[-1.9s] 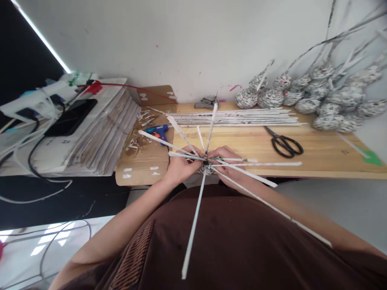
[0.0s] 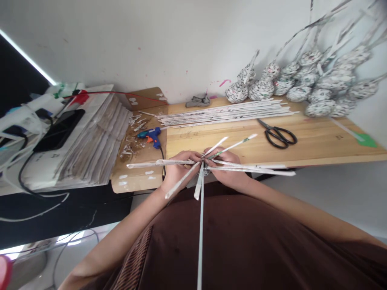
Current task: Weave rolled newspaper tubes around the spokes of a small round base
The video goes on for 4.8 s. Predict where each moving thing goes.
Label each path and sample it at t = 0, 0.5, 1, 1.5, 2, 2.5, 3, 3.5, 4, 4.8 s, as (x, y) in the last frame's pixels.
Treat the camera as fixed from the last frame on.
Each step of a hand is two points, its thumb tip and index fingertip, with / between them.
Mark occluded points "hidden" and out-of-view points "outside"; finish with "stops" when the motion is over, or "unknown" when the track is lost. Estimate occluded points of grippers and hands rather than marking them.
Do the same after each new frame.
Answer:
right hand: (206, 160)/(206, 158) (207, 159)/(209, 162) (205, 160)/(206, 160) (207, 160)/(207, 161) (205, 167)/(205, 167) (205, 161)/(204, 160) (208, 153)/(214, 161) (209, 158)/(213, 157) (209, 158)/(203, 161) (206, 152)/(205, 158)

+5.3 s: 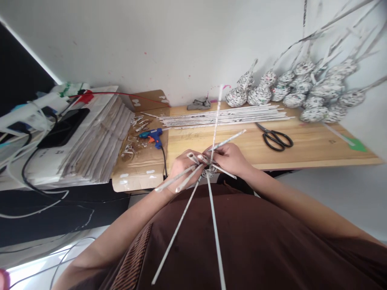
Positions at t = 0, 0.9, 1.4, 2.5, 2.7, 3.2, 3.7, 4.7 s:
left hand: (205, 164)/(209, 164) (204, 163)/(204, 163) (203, 160)/(204, 156) (202, 160)/(206, 157) (205, 160)/(206, 158) (208, 164)/(211, 162) (208, 163)/(210, 163) (209, 166)/(214, 166)
right hand: (206, 153)/(204, 157) (206, 159)/(205, 160) (208, 166)/(208, 162) (212, 160)/(213, 160) (213, 158)/(215, 159) (213, 155)/(216, 156) stops

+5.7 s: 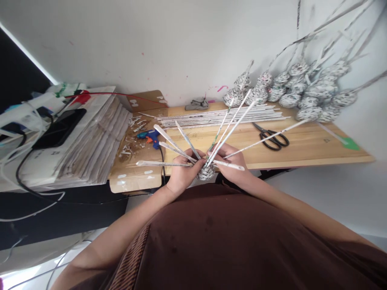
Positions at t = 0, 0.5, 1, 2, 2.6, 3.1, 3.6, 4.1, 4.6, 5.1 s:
woven newspaper piece with spokes: (206, 169) (204, 168) (201, 165) (202, 166) (202, 167) (200, 166) (198, 166) (197, 167) (198, 166) (199, 168)
right hand: (209, 155)/(211, 156) (208, 157)/(206, 159) (212, 156)/(213, 161) (210, 162)/(209, 165) (209, 160)/(207, 162) (207, 163)/(204, 164) (202, 166)/(199, 160) (201, 160)/(201, 161) stops

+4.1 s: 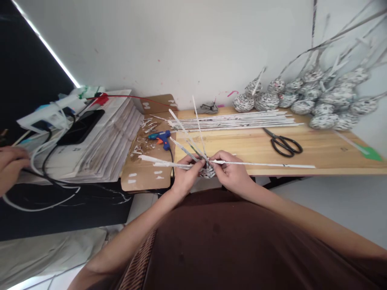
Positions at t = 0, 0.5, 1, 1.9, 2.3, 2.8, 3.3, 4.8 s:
woven newspaper piece with spokes: (207, 169) (208, 169) (210, 171) (210, 172) (210, 172) (211, 172) (211, 175) (213, 176)
left hand: (205, 160)/(203, 159) (204, 169)/(206, 162) (209, 168)/(205, 165) (204, 165)/(207, 165) (204, 165)/(206, 165) (203, 167)/(205, 168) (207, 169)/(212, 172) (210, 175)/(215, 177)

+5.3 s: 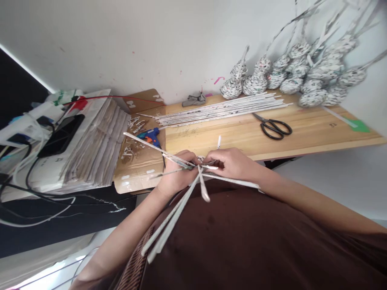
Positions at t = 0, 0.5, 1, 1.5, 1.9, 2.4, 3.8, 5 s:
left hand: (201, 165)/(199, 168) (199, 160)/(196, 162) (198, 159)/(196, 162) (195, 160)/(197, 160) (199, 160)/(198, 162) (197, 159)/(200, 159) (192, 160)/(196, 157) (195, 164)/(200, 161)
right hand: (208, 167)/(204, 167) (205, 159)/(204, 163) (205, 160)/(204, 161) (209, 158)/(202, 155) (208, 159)/(203, 161) (208, 160)/(206, 167) (203, 156)/(203, 157) (203, 161)/(201, 159)

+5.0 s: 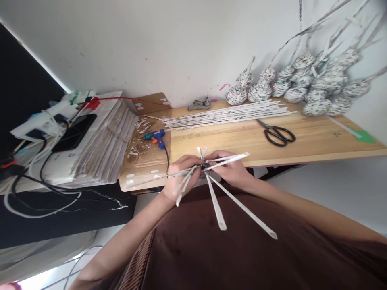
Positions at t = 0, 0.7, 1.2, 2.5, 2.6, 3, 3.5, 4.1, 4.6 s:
woven newspaper piece with spokes: (205, 168) (204, 170) (204, 168) (205, 165) (204, 164) (203, 167) (200, 159) (191, 151) (181, 144)
left hand: (199, 166)/(204, 163) (197, 163)/(203, 162) (198, 162)/(201, 162) (200, 160)/(195, 149) (199, 160)/(195, 148) (200, 159)/(198, 148) (195, 154)/(192, 152) (184, 148)/(183, 145) (175, 137)/(171, 135)
right hand: (207, 163)/(206, 162) (209, 165)/(207, 164) (213, 164)/(211, 163) (201, 168)/(204, 163) (199, 167)/(203, 162) (205, 161)/(206, 161) (211, 173)/(200, 164) (211, 160)/(204, 153) (209, 156)/(206, 158)

